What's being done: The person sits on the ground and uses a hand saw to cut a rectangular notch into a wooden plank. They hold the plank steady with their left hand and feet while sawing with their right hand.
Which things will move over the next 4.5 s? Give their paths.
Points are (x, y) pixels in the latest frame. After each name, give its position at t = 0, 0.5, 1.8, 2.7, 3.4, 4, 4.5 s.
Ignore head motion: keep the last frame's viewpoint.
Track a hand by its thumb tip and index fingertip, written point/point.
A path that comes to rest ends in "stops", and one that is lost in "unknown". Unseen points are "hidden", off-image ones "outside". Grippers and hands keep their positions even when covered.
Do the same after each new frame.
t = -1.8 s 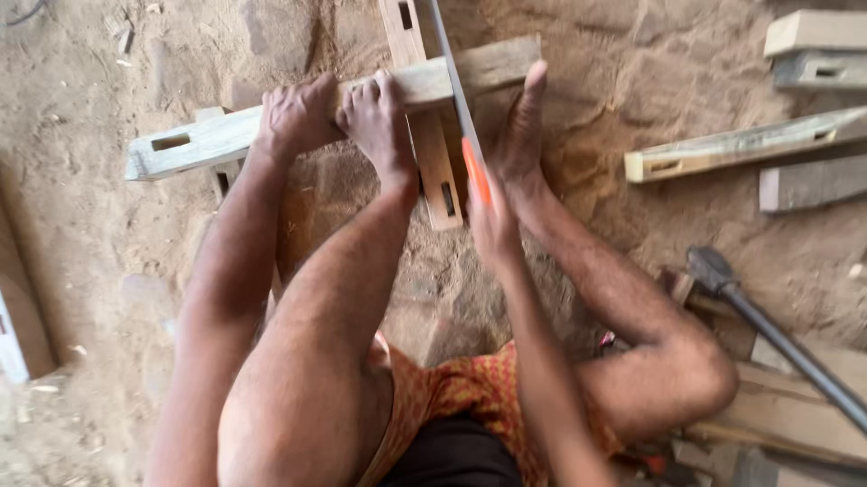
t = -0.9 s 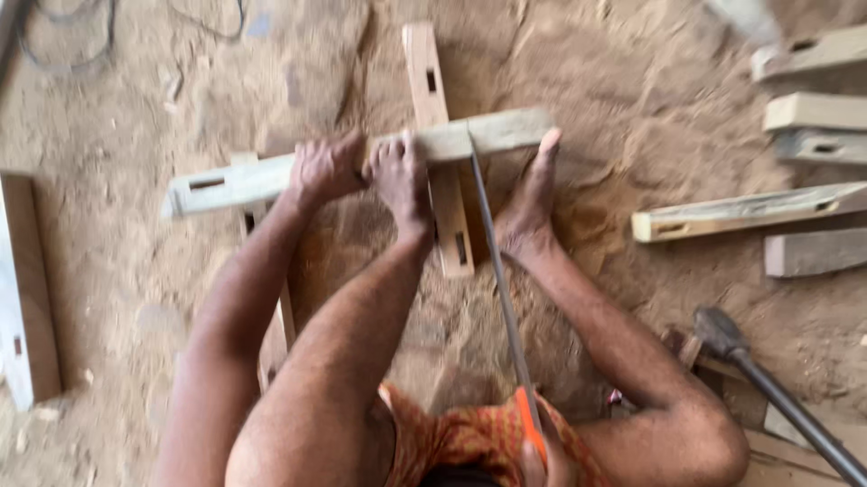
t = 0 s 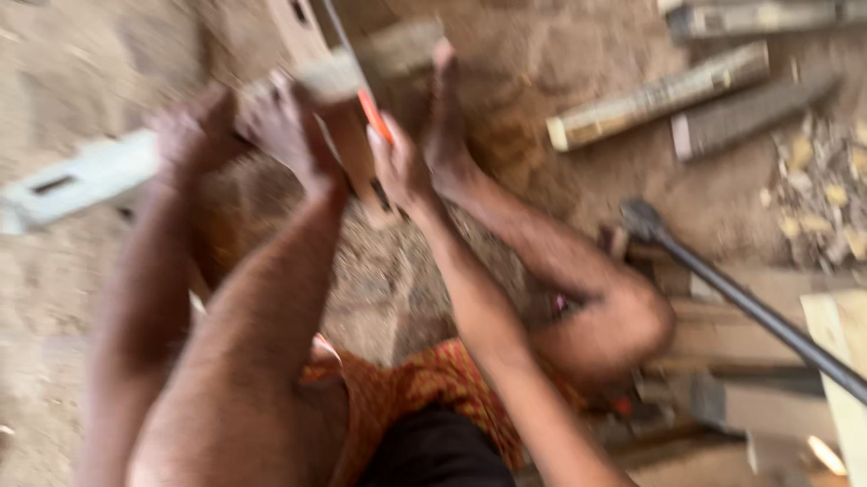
hand saw with orange handle: (358, 74) (387, 144) (373, 108) (390, 155) (421, 218) (413, 188) (371, 99)
long pale mortised wooden plank: (224, 124) (226, 130) (223, 131) (247, 119) (255, 113) (252, 112) (236, 120)
left hand: (260, 143)/(231, 107) (258, 139)/(223, 128) (263, 149)/(229, 125) (268, 135)/(242, 109) (270, 122)/(246, 99) (266, 123)/(236, 98) (289, 83)/(274, 66)
right hand: (374, 157)/(389, 114) (413, 231)/(408, 209) (402, 183)/(395, 164) (366, 131)/(394, 61) (387, 93)/(398, 41) (445, 70)/(410, 51) (392, 159)/(389, 139)

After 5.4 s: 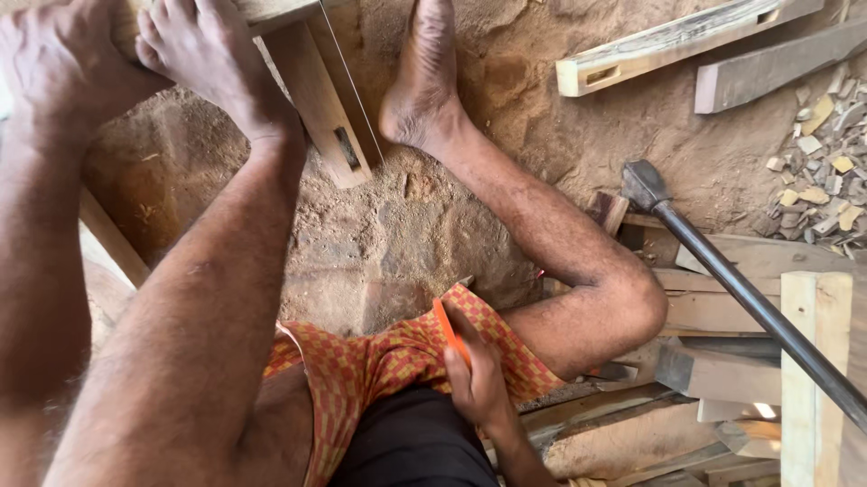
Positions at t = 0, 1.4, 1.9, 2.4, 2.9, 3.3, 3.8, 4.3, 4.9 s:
hand saw with orange handle: (390, 183) (633, 169) (838, 136) outside (823, 37) (789, 84) (761, 123) (730, 152) (753, 132)
long pale mortised wooden plank: (115, 27) (70, 44) (70, 44) (70, 44) (70, 44) (71, 43) outside outside outside
left hand: outside (214, 0)/outside outside outside (218, 32)/outside outside outside outside unknown
right hand: (445, 336)/(441, 299) (573, 331)/(584, 309) (588, 239)/(690, 215) outside (342, 20)/outside (373, 55)/outside (659, 246)/(716, 235) (636, 257)/(687, 249) (643, 250)/(697, 241)

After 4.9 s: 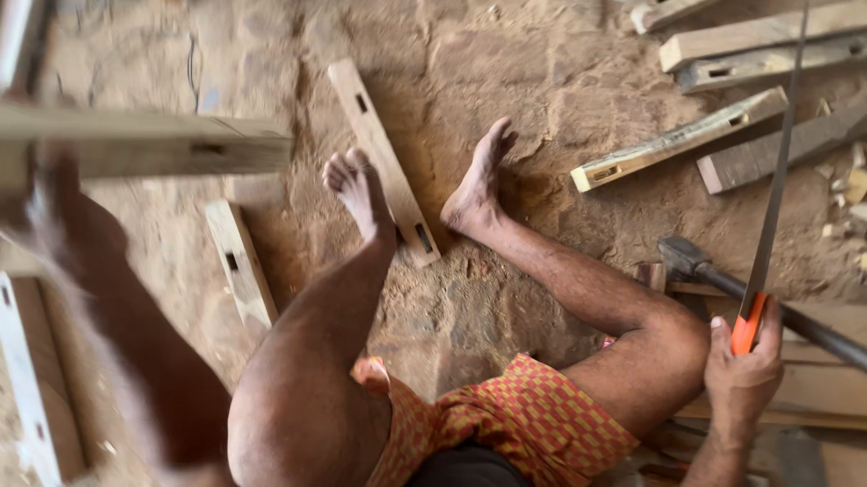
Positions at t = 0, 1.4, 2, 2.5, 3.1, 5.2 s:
hand saw with orange handle: (775, 196) (761, 189) (764, 187) (769, 181) (795, 166) (460, 200)
long pale mortised wooden plank: (122, 143) (294, 199) (297, 193) (301, 195) (297, 201) (304, 207)
left hand: (58, 144)/(15, 116) (321, 192)/(317, 168) (332, 199)/(326, 166) (343, 204)/(333, 175) (334, 196)/(328, 153) (414, 176)/(393, 155)
right hand: (714, 319)/(769, 303) (733, 316)/(795, 285) (735, 315)/(791, 286) (740, 310)/(798, 279) (733, 330)/(784, 299) (502, 282)/(500, 248)

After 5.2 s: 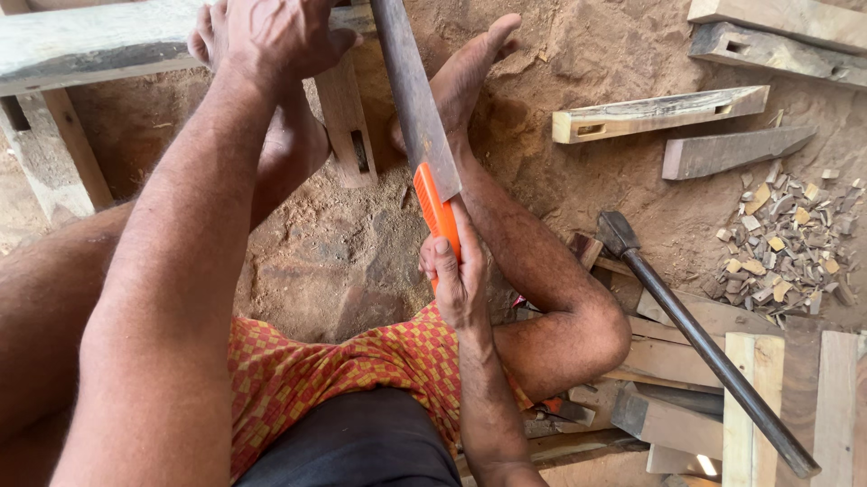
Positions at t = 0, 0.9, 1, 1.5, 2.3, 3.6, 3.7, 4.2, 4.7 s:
hand saw with orange handle: (416, 115) (396, 95) (398, 104) (402, 120) (400, 70) (497, 184) (476, 145) (410, 93) (406, 94)
long pale mortised wooden plank: (156, 38) (195, 36) (190, 34) (189, 34) (128, 27) (146, 13) (142, 11) (125, 25) (128, 27)
left hand: (351, 43)/outside (338, 42)/outside (334, 43)/outside (333, 41)/outside (350, 35)/outside (368, 17)/outside (364, 23)/outside (358, 24)/outside (361, 35)/outside
right hand: (443, 241)/(448, 192) (412, 201)/(418, 165) (415, 204)/(421, 165) (424, 231)/(432, 192) (416, 197)/(424, 159) (468, 393)/(505, 332) (458, 356)/(488, 302) (439, 268)/(452, 225) (445, 267)/(450, 221)

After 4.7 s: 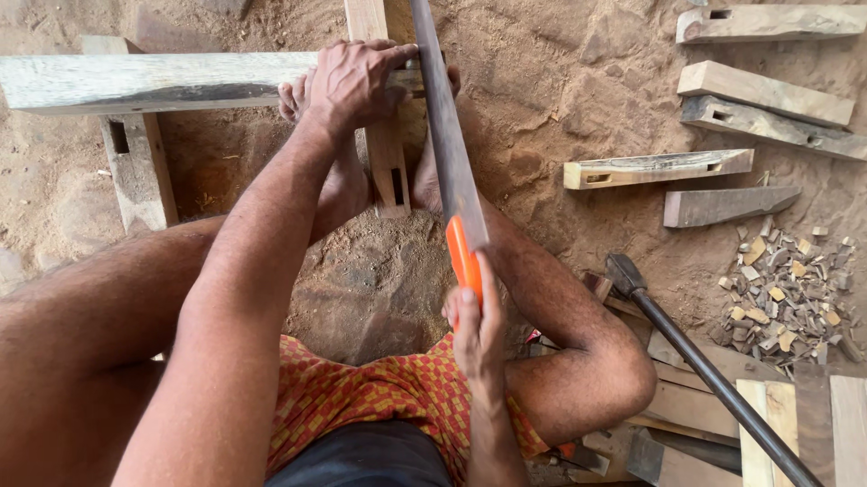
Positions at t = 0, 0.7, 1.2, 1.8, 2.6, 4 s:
hand saw with orange handle: (446, 142) (454, 188) (448, 150) (453, 148) (461, 173) (444, 50)
right hand: (472, 294)/(477, 253) (471, 332)/(481, 293) (463, 287)/(471, 251) (470, 285)/(478, 248) (480, 327)/(484, 294) (457, 170)/(463, 137)

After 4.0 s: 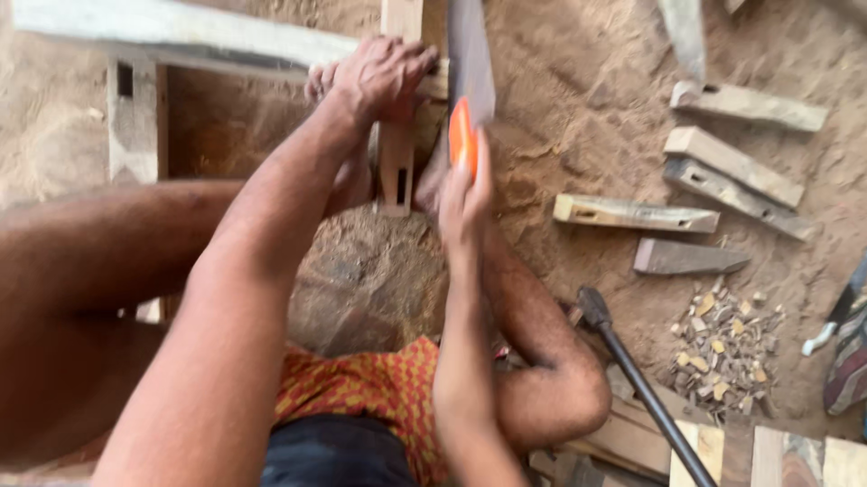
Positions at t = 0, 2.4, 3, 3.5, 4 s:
hand saw with orange handle: (469, 68) (457, 85) (452, 96) (464, 283) (482, 207)
left hand: (424, 98)/(429, 52) (416, 94)/(418, 53) (409, 91)/(417, 48) (405, 86)/(422, 48) (409, 104)/(417, 56)
right hand: (460, 183)/(470, 153) (446, 212)/(461, 186) (441, 226)/(453, 197) (457, 454)/(440, 437) (462, 402)/(478, 354)

